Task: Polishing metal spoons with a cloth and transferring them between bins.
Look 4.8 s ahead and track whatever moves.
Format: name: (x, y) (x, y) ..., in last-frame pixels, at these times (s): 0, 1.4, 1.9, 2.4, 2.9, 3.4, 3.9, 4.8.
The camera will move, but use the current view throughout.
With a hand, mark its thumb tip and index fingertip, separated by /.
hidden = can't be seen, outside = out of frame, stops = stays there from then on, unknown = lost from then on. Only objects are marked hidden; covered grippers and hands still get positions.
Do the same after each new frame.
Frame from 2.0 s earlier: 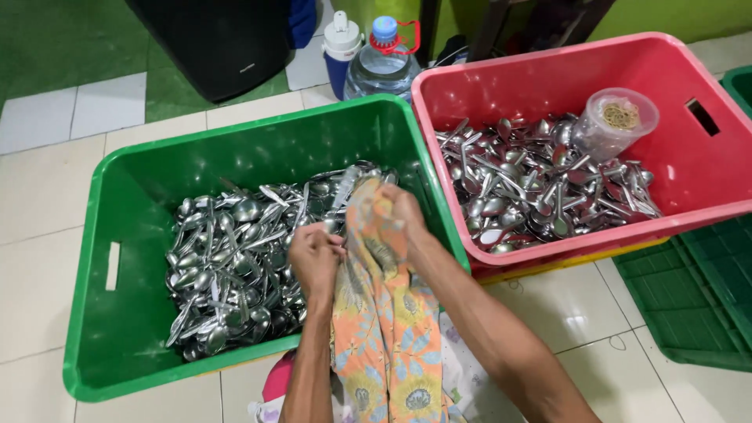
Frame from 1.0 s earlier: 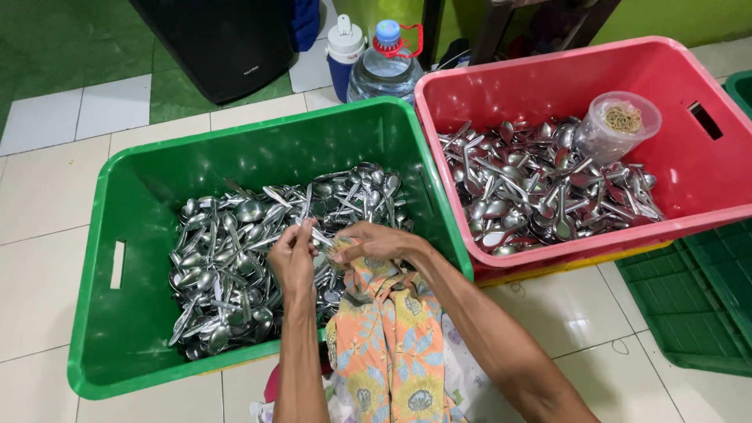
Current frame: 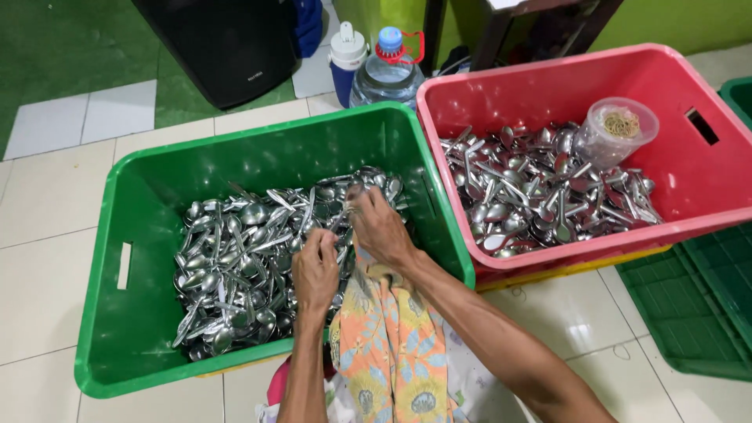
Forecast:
orange floral cloth: (388, 329) (389, 318) (390, 324) (379, 328) (381, 313) (361, 308) (373, 308) (374, 308)
metal spoon: (341, 219) (372, 187) (317, 237) (249, 236) hidden hidden hidden hidden
left hand: (327, 235)/(337, 244) (379, 242)/(363, 250) (302, 230)/(312, 230) (231, 237)/(241, 228) (351, 214)/(361, 223) (294, 230)/(305, 243) (313, 251)/(299, 231) (369, 222)/(366, 210)
right hand: (352, 213)/(353, 205) (368, 189)/(367, 194) (336, 238)/(329, 236) (359, 247)/(359, 243) (359, 212)/(357, 184) (348, 214)/(344, 214) (358, 213)/(364, 195) (382, 186)/(387, 206)

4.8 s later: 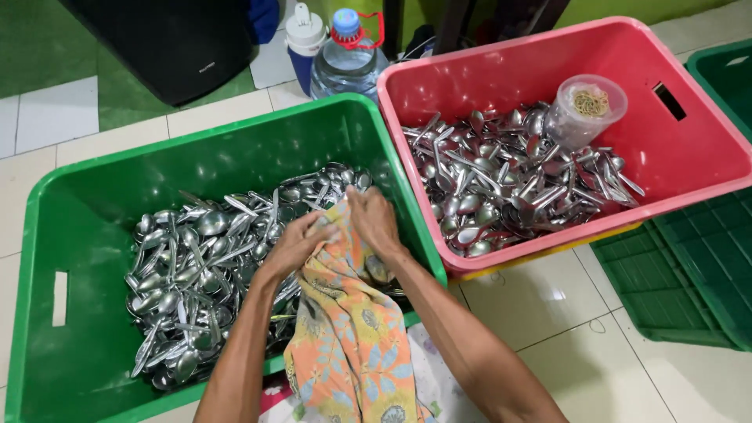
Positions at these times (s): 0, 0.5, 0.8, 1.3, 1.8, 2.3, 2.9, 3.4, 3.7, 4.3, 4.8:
orange floral cloth: (348, 320) (350, 329) (344, 318) (339, 312) (334, 309) (328, 320) (342, 300) (352, 315) stops
left hand: (336, 231)/(334, 217) (295, 206)/(289, 242) (280, 191)/(308, 215) (247, 200)/(239, 193) (258, 211)/(250, 188) (253, 199)/(247, 175) (259, 210)/(251, 186) (263, 240)/(258, 234) (257, 255)/(249, 249) (260, 256)/(248, 253) (259, 255)/(256, 259)
right hand: (348, 191)/(356, 210) (351, 214)/(344, 217) (335, 227)/(326, 221) (377, 199)/(358, 194) (361, 196)/(352, 199) (341, 211)/(336, 216) (368, 176)/(361, 180) (382, 172)/(372, 172) (346, 212)/(347, 190) (340, 223)/(340, 185) (337, 230)/(333, 194)

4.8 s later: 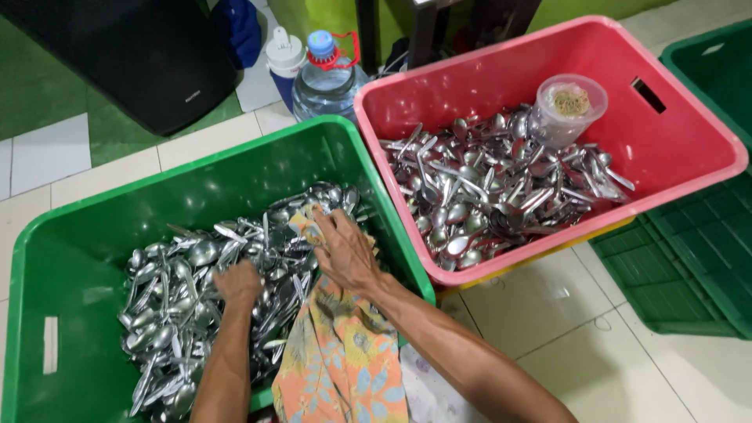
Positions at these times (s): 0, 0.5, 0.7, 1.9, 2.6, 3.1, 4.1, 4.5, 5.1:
orange floral cloth: (338, 335) (346, 352) (346, 353) (344, 353) (354, 344) (348, 339) (349, 340) (352, 346) (355, 346)
metal spoon: hidden hidden (286, 245) (282, 259) (330, 201) (320, 198) (311, 211) (310, 231) (304, 245)
left hand: (251, 277)/(248, 281) (286, 261)/(293, 255) (285, 264)/(299, 263) (282, 263)/(281, 262) (329, 264)/(327, 293) (284, 249)/(287, 237) (285, 249)/(289, 242) (307, 253)/(311, 254) (304, 256)/(302, 254)
right hand: (320, 248)/(314, 213) (301, 261)/(276, 239) (308, 242)/(289, 226) (310, 255)/(297, 233) (326, 228)/(325, 231) (317, 227)/(323, 234) (310, 236)/(315, 240) (316, 245)/(313, 246) (323, 250)/(323, 255)

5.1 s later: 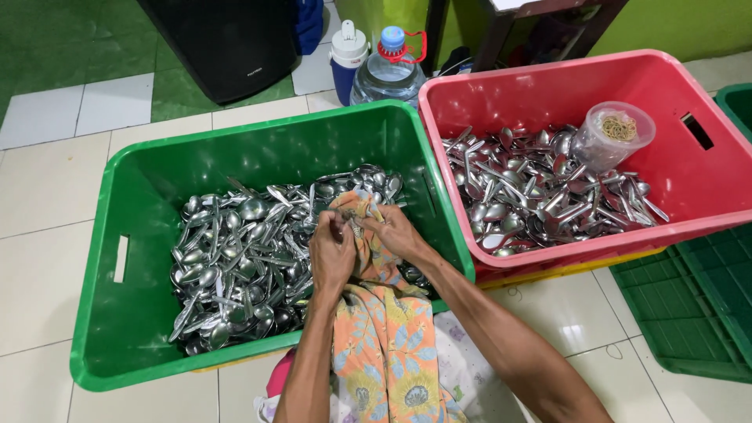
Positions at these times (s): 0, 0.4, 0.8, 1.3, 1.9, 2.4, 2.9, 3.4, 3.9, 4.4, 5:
orange floral cloth: (383, 320) (382, 319) (381, 322) (385, 315) (382, 323) (383, 308) (384, 318) (383, 329) (380, 326) (377, 328) (378, 336)
metal spoon: (349, 217) (324, 195) (346, 216) (351, 210) (331, 225) (365, 215) (370, 205) (352, 218) (336, 217) (322, 217) (305, 224)
left hand: (348, 228)/(345, 225) (324, 217)/(332, 220) (346, 227)/(351, 231) (348, 225)/(357, 230) (342, 230)/(349, 229) (352, 227)/(364, 234) (376, 233)/(367, 230) (341, 217)/(350, 206) (309, 221)/(327, 218) (328, 218)/(331, 215) (286, 209)/(297, 204)
right hand: (365, 225)/(365, 230) (368, 216)/(363, 200) (362, 210)/(361, 198) (371, 201)/(375, 188) (351, 221)/(346, 203) (389, 185)/(388, 184) (364, 204)/(370, 219) (348, 236)/(361, 252) (337, 239)/(326, 213) (341, 239)/(349, 225) (331, 255)/(341, 250)

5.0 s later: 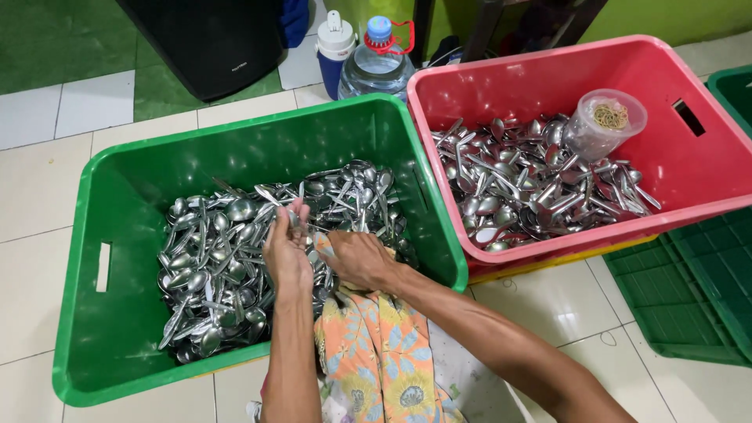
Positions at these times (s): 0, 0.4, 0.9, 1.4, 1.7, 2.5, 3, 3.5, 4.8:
orange floral cloth: (374, 335) (374, 326) (375, 319) (376, 333) (378, 332) (376, 315) (375, 309) (372, 312) (379, 309)
metal spoon: (298, 223) (275, 206) (340, 229) (306, 208) hidden hidden hidden hidden hidden
metal spoon: hidden hidden hidden hidden hidden hidden hidden (319, 235) (360, 203)
left hand: (278, 209)/(290, 203) (283, 214)/(302, 211) (331, 231)/(336, 236) (300, 232)/(309, 227) (389, 169)/(385, 151) (338, 263)/(331, 259) (334, 266)/(328, 265) (329, 246)/(320, 247) (345, 235)/(353, 239)
right hand: (326, 254)/(335, 249) (342, 221)/(352, 210) (359, 209)/(350, 186) (359, 238)/(366, 235) (362, 242)/(362, 243) (352, 227)/(360, 218) (354, 226)/(359, 218) (355, 224)/(360, 214) (383, 197)/(376, 191)

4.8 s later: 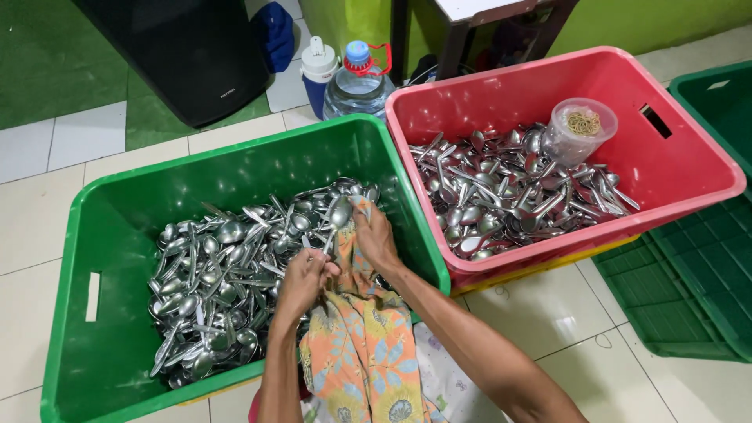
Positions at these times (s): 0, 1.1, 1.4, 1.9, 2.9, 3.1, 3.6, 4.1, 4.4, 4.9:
orange floral cloth: (358, 329) (365, 337) (364, 336) (365, 327) (360, 340) (365, 344) (362, 336) stops
metal spoon: (335, 223) (334, 247) (335, 244) (344, 222) (333, 234) (328, 255) (320, 224) (329, 215) (346, 204) (324, 218)
left hand: (321, 256)/(330, 260) (329, 259)/(339, 270) (325, 258)/(338, 271) (333, 251)/(342, 268) (316, 255)/(324, 276) (325, 257)/(324, 283) (311, 249)/(321, 266) (334, 248)/(332, 275) (336, 243)/(338, 245) (309, 229)/(305, 230)
right hand: (356, 216)/(350, 211) (348, 224)/(346, 212) (347, 216)/(348, 202) (368, 193)/(352, 197) (350, 205)/(352, 206) (322, 228)/(332, 228) (343, 218)/(329, 198) (329, 220)/(330, 231) (344, 203)/(335, 220) (329, 222)/(330, 231)

